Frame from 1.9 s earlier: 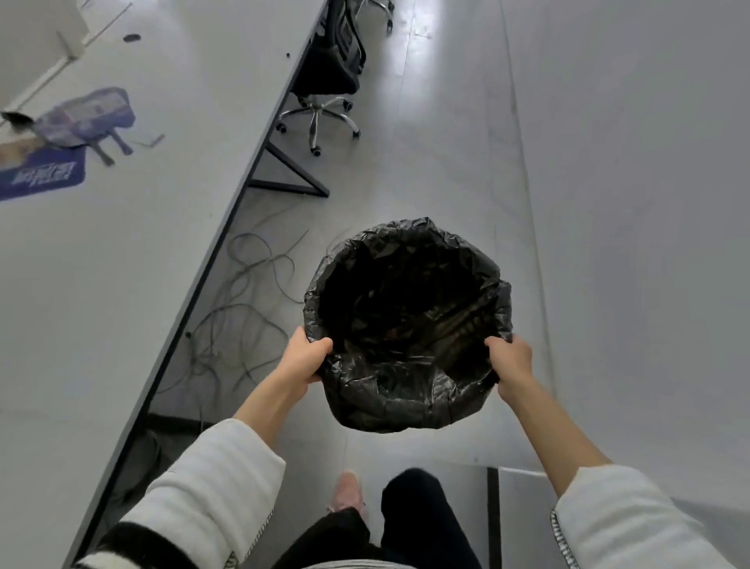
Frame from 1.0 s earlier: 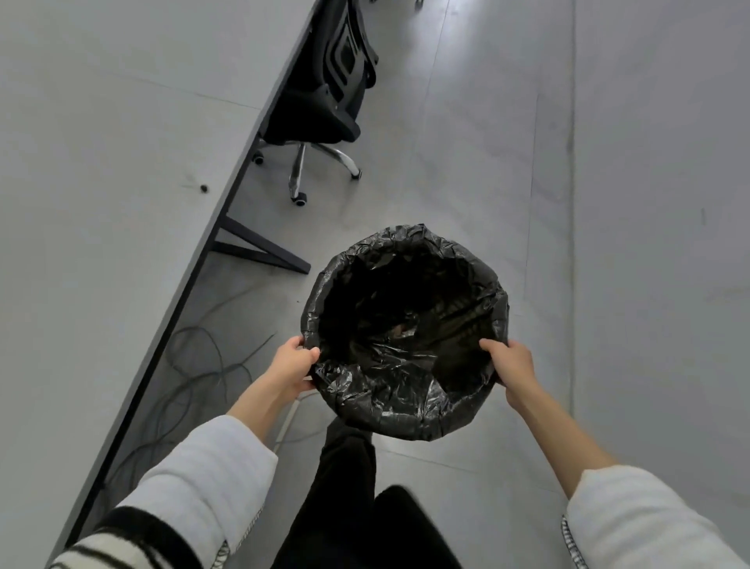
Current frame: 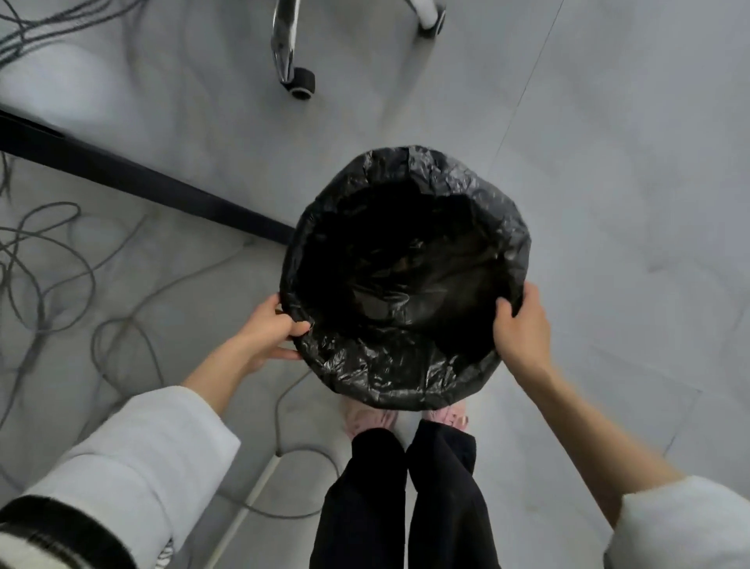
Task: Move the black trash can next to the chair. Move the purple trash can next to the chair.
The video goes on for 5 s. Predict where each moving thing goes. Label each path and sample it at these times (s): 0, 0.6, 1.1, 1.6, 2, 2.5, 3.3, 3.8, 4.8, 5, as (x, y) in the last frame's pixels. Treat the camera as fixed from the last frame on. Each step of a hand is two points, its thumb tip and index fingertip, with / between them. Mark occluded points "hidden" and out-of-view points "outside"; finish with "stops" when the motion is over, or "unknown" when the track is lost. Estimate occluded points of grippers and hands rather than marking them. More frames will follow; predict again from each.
large trash can with black liner: (405, 278) (339, 253) (345, 248) stops
left hand: (304, 328)/(302, 303) (238, 293)/(225, 267) (283, 468)/(286, 429) unknown
right hand: (506, 301)/(510, 286) (422, 282)/(439, 259) (483, 454)/(461, 460) unknown

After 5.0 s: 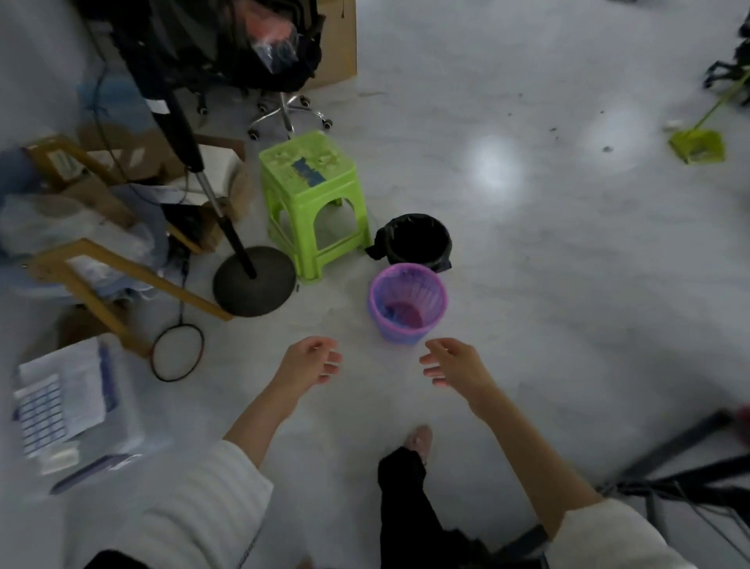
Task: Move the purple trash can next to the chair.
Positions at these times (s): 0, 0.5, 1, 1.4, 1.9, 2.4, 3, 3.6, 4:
purple trash can with blue liner: (408, 303) (408, 303) (408, 303) (408, 303) (398, 313) (398, 347) (343, 504) outside hidden
pink basket trash can with black liner: (414, 242) (414, 242) (414, 242) (414, 242) (410, 239) (385, 251) (240, 348) outside hidden
left hand: (326, 345)/(337, 343) (417, 258)/(425, 255) (431, 254)/(433, 257) (433, 309)/(426, 316) (431, 327)/(429, 335) (442, 353)/(438, 366) (426, 482)/(425, 498) outside unknown
right hand: (432, 346)/(423, 349) (483, 221)/(477, 227) (466, 214)/(465, 219) (447, 252)/(450, 257) (437, 260)/(433, 264) (419, 256)/(416, 258) (300, 316)/(296, 319) outside unknown

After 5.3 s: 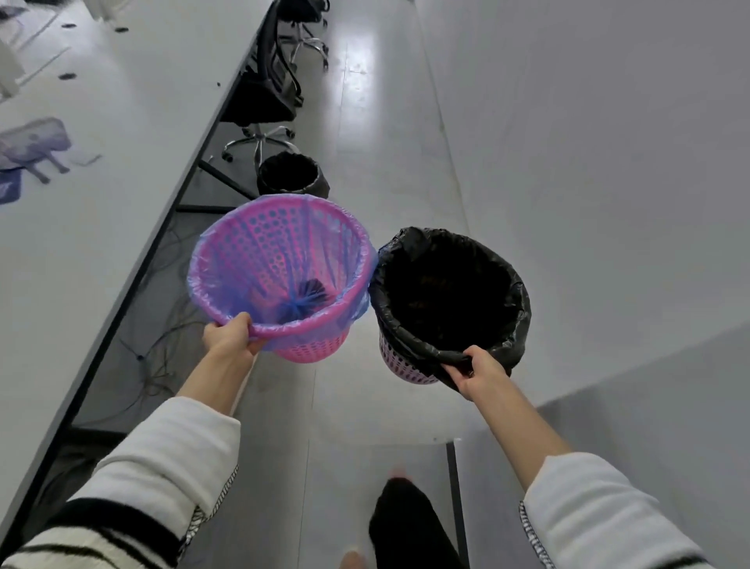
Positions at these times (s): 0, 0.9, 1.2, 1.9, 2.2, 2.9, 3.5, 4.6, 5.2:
purple trash can with blue liner: (282, 277) (329, 73) (336, 43) outside outside outside outside (327, 20) (323, 17)
pink basket trash can with black liner: (449, 305) (419, 67) (417, 33) outside outside outside outside (359, 4) (356, 1)
left hand: (250, 323)/(238, 313) (310, 80)/(305, 85) (320, 46)/(314, 51) outside outside outside outside (330, 17)/(327, 22) (326, 13)/(324, 19)
right hand: (456, 352)/(462, 354) (416, 92)/(418, 98) (413, 56)/(416, 60) outside/(408, 3) outside outside outside (363, 6)/(362, 5) (360, 3)/(359, 2)

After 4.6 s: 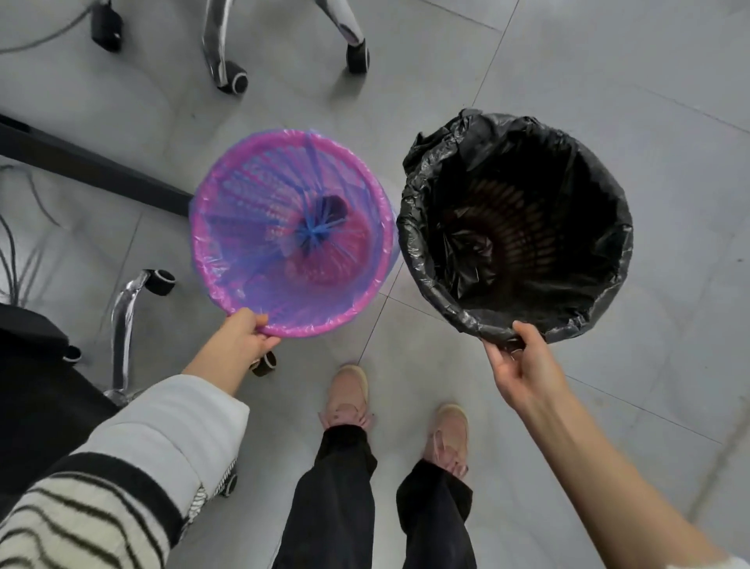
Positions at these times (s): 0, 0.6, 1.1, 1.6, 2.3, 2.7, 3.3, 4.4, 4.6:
purple trash can with blue liner: (293, 232) (265, 225) (256, 221) (256, 221) hidden hidden hidden hidden hidden
pink basket trash can with black liner: (514, 228) (493, 219) (613, 341) hidden hidden hidden hidden hidden hidden
left hand: (265, 328)/(263, 313) (242, 305)/(241, 311) (383, 331)/(374, 316) unknown
right hand: (503, 320)/(503, 316) (487, 317)/(486, 315) (718, 487)/(736, 489) unknown

